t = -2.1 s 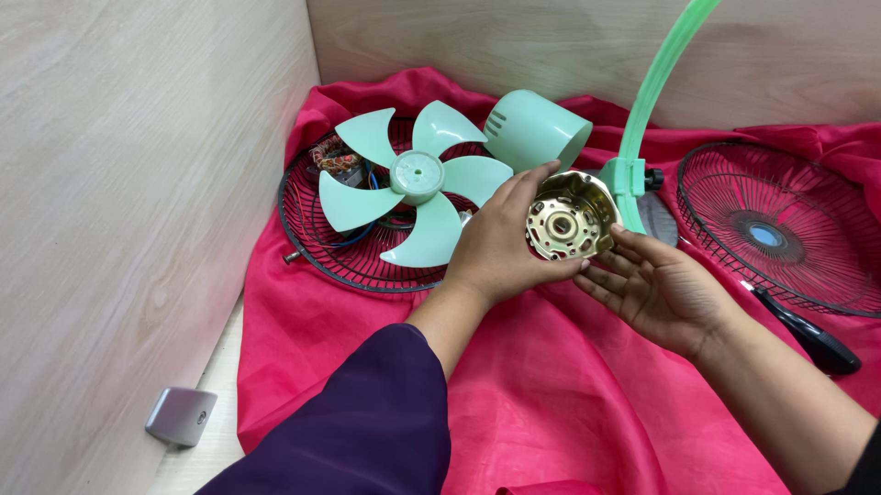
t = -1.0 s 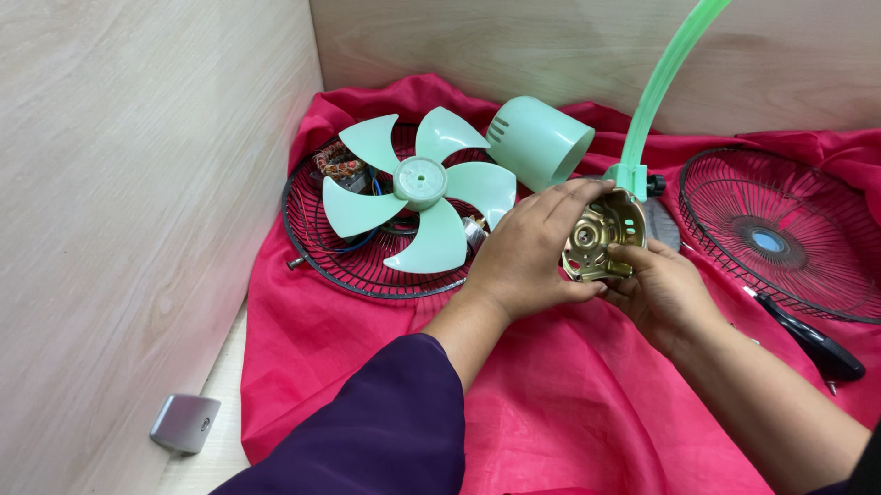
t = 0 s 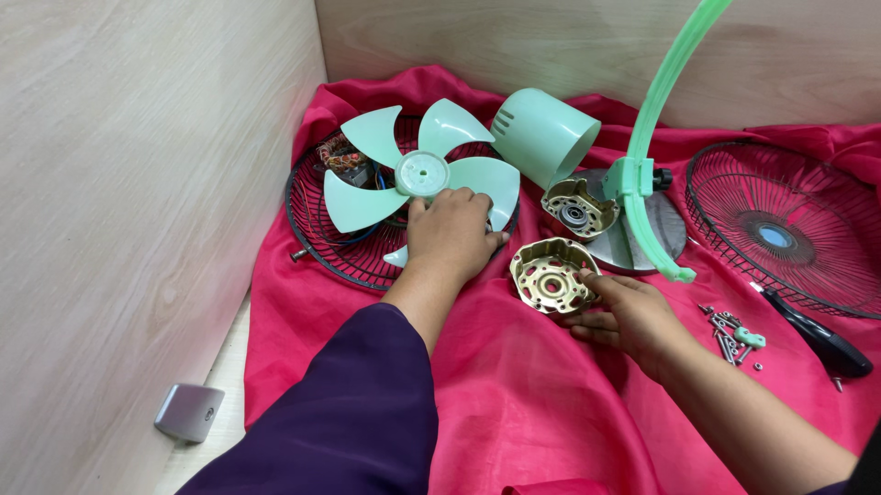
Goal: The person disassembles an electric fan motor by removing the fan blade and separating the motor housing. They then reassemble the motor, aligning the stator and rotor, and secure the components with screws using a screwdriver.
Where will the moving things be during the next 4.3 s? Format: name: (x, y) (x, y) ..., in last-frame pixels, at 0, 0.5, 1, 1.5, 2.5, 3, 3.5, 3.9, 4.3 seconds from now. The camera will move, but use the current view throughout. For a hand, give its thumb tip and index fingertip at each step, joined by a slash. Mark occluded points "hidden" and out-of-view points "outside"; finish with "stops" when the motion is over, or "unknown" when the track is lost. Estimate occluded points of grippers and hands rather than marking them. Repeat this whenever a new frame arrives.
gold metal motor housing cap: (555, 276) (559, 278) (556, 281) (561, 284) (565, 298) (564, 292) (581, 285) stops
copper-wound stator with wires: (344, 159) (344, 159) hidden hidden (434, 112) (453, 47) (488, 19) outside (612, 80)
left hand: (504, 238)/(484, 212) (489, 239)/(486, 206) (373, 165)/(362, 128) (386, 180)/(347, 145) (450, 127)/(428, 106) (476, 99)/(462, 34) (473, 75)/(506, 40) (506, 67)/(543, 39) (573, 134)/(623, 126)
right hand: (588, 272)/(578, 285) (604, 280)/(592, 281) (604, 286)/(590, 289) (604, 286)/(590, 292) (599, 289)/(588, 291) (603, 285)/(590, 286) (584, 272)/(596, 250) (569, 251)/(603, 216) (659, 105)/(598, 119)

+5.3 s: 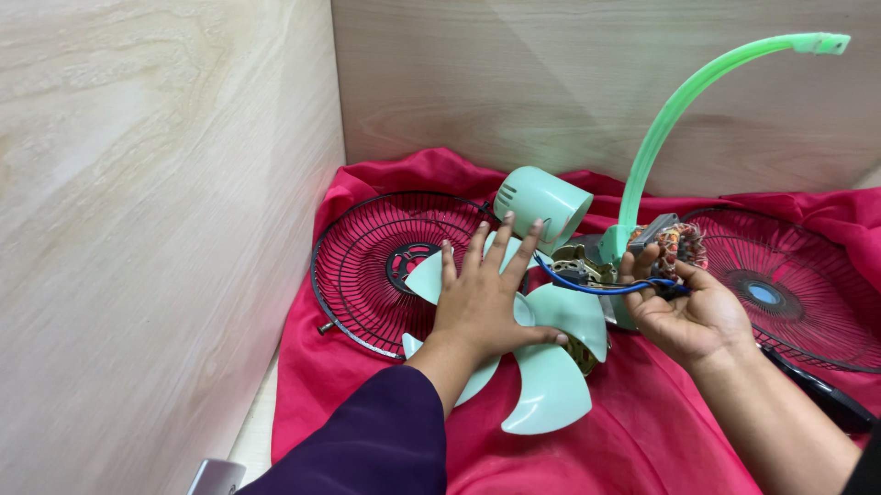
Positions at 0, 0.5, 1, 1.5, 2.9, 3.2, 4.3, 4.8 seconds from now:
gold metal motor housing cap: (580, 355) (580, 355) (580, 355) (580, 355) (580, 355) (580, 355) hidden (538, 343)
mint green fan blade: (507, 319) (507, 327) (500, 305) (413, 230) (399, 249) stops
copper-wound stator with wires: (666, 249) (658, 285) (641, 275) (630, 268) (571, 288) (561, 295) (558, 315) (566, 306)
left hand: (563, 346)/(533, 223) (559, 369)/(503, 255) (550, 292)/(550, 247) (419, 196)/(389, 170) (567, 300)/(538, 257) (547, 297)/(532, 271) (517, 315)/(508, 292) (520, 321)/(516, 314)
right hand: (676, 260)/(661, 251) (661, 297)/(629, 280) (646, 276)/(616, 258) (636, 274)/(600, 264) (574, 304)/(566, 323) (586, 307)/(576, 304) (552, 356)/(561, 281) (544, 334)/(580, 274)

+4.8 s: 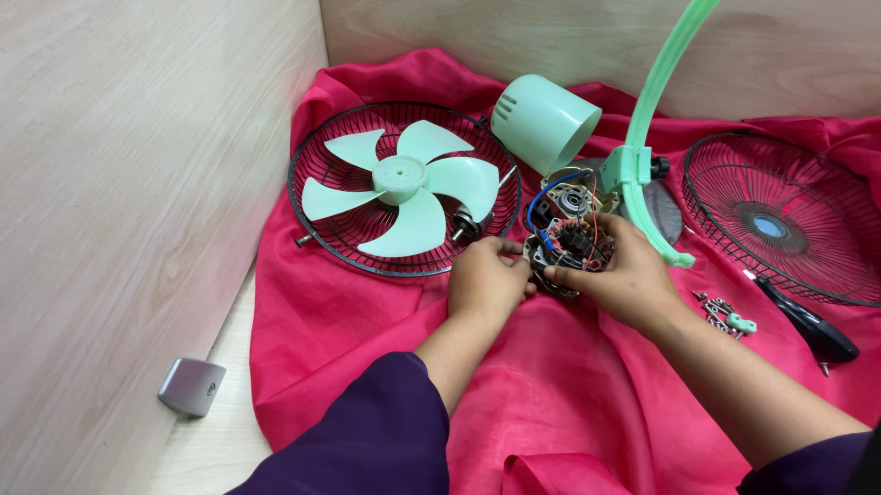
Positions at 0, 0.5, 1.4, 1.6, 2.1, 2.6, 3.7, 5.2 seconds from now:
gold metal motor housing cap: (542, 267) (545, 269) (546, 269) (549, 272) (547, 269) (545, 270) (554, 260) (567, 281)
left hand: (527, 260)/(524, 253) (564, 305)/(528, 244) (557, 285)/(534, 242) (566, 296)/(532, 246) (575, 292)/(536, 250) (566, 293)/(534, 250) (556, 271)/(541, 233) (555, 265)/(552, 241)
right hand: (552, 274)/(596, 214) (552, 260)/(603, 225) (543, 285)/(622, 217) (568, 289)/(624, 239) (578, 286)/(616, 237) (575, 285)/(611, 238) (575, 286)/(618, 239) (575, 288)/(620, 243)

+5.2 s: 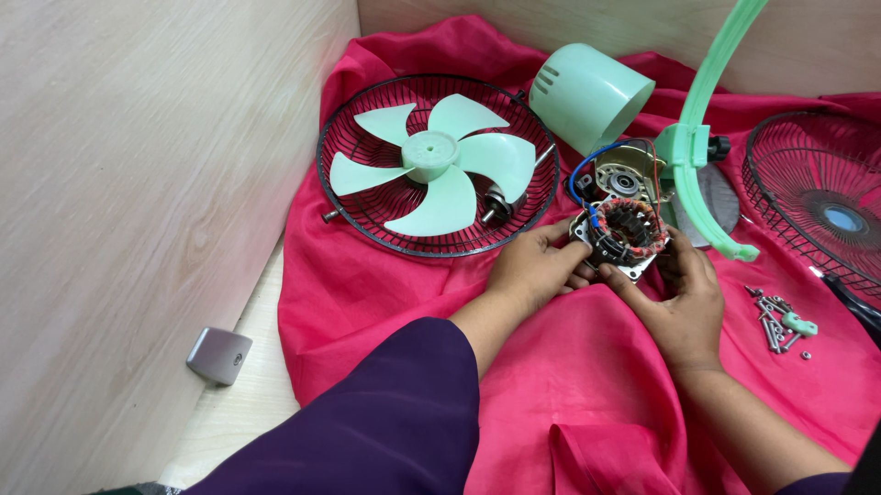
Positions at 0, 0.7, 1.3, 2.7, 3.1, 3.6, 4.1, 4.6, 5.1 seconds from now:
copper-wound stator with wires: (624, 232) (621, 230) (608, 253) (617, 229) (609, 235) (609, 233) (613, 229) (609, 229) (602, 227)
metal rotor with shaft: (498, 202) (498, 202) (498, 202) (613, 158) (631, 210) (629, 215) (624, 217) stops
left hand: (588, 247)/(587, 222) (621, 232)/(583, 232) (615, 242)/(589, 248) (616, 232)/(580, 234) (613, 238)/(577, 226) (613, 238)/(576, 226) (618, 239)/(575, 227) (619, 237)/(571, 223) (618, 236)/(569, 221)
right hand: (609, 271)/(662, 225) (671, 252)/(672, 224) (565, 180)/(558, 157) (658, 95)/(660, 101) (669, 146)/(673, 142) (647, 164)/(659, 159) (631, 185)/(648, 180) (636, 193)/(635, 184) (615, 221)/(621, 196)

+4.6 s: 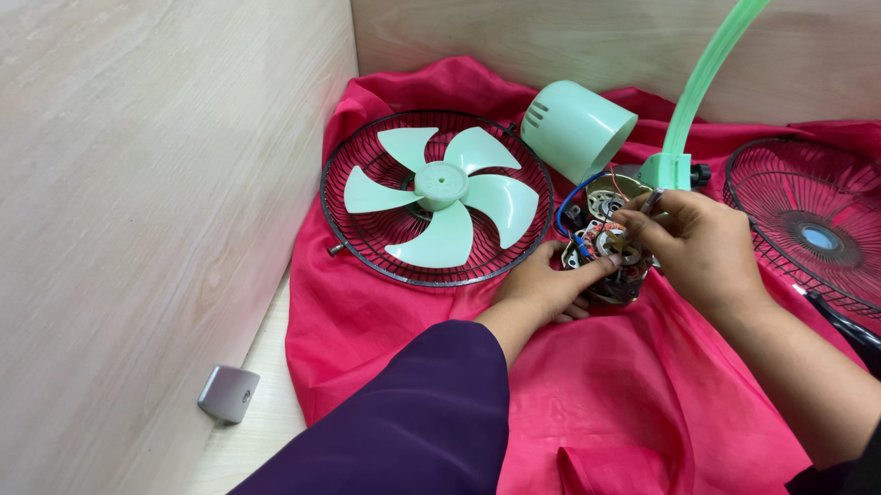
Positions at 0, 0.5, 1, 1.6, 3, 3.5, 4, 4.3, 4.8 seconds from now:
gold metal motor housing cap: (613, 292) (612, 292) (617, 292) (607, 290) (611, 295) (608, 299) (609, 303) (609, 305) (602, 308)
copper-wound stator with wires: (606, 253) (599, 251) (600, 251) (611, 254) (616, 258) (620, 264) (620, 266) (620, 266) (621, 274)
metal rotor with shaft: (619, 245) (616, 244) (618, 244) (618, 243) (626, 250) (629, 256) (627, 258) (625, 257) (629, 267)
left hand: (617, 261)/(567, 248) (616, 260)/(565, 246) (618, 264)/(568, 252) (613, 250)/(572, 252) (616, 264)/(585, 255) (612, 267)/(594, 253) (609, 264)/(599, 266) (609, 264)/(599, 272) (608, 267)/(598, 263)
right hand: (631, 219)/(629, 211) (613, 246)/(616, 222) (615, 247)/(614, 229) (705, 206)/(688, 182) (647, 178)/(638, 156) (651, 199)/(635, 172) (642, 183)/(629, 181) (651, 208)/(628, 222) (655, 219)/(649, 223)

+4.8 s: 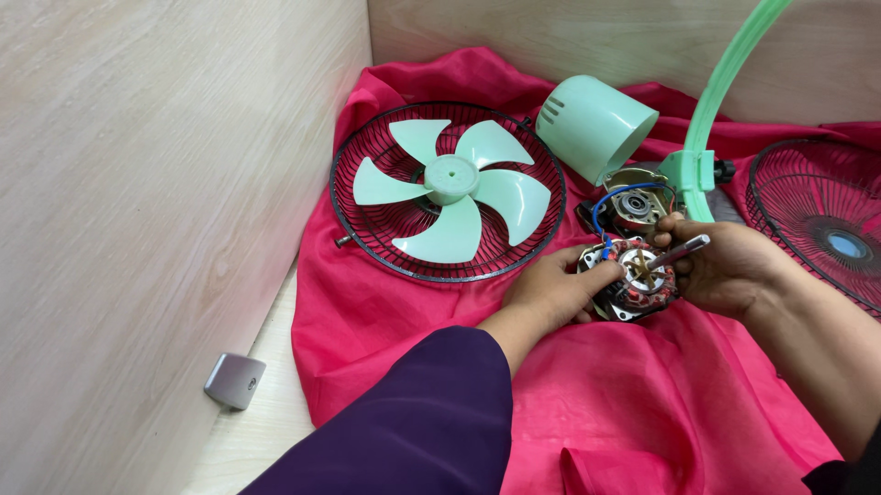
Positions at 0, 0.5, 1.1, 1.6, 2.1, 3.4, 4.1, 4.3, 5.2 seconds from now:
gold metal motor housing cap: (611, 311) (594, 287) (590, 285) (622, 288) (659, 292) (632, 294) (627, 294) (634, 295) (636, 290)
gold metal motor housing cap with bearing: (635, 201) (635, 201) (635, 201) (635, 201) (635, 201) (635, 201) (635, 201) (635, 201) (731, 147)
copper-wound stator with wires: (633, 276) (628, 267) (629, 270) (631, 262) (649, 267) (633, 269) (629, 262) (635, 267) (636, 261)
metal rotor with shaft: (641, 269) (635, 261) (636, 262) (637, 254) (650, 243) (639, 241) (629, 245) stops
left hand: (620, 269)/(610, 264) (657, 318)/(585, 229) (645, 315)/(586, 235) (671, 283)/(616, 226) (659, 241)/(652, 225) (655, 231)/(648, 212) (643, 251)/(624, 236) (642, 257)/(626, 244) (652, 258)/(630, 231)
right hand: (672, 220)/(666, 224) (678, 229)/(655, 222) (692, 225)/(692, 230) (672, 239)/(670, 194) (666, 218)/(644, 222) (710, 197)/(692, 191) (696, 212)/(686, 201) (720, 199)/(709, 188) (811, 120)/(765, 117)

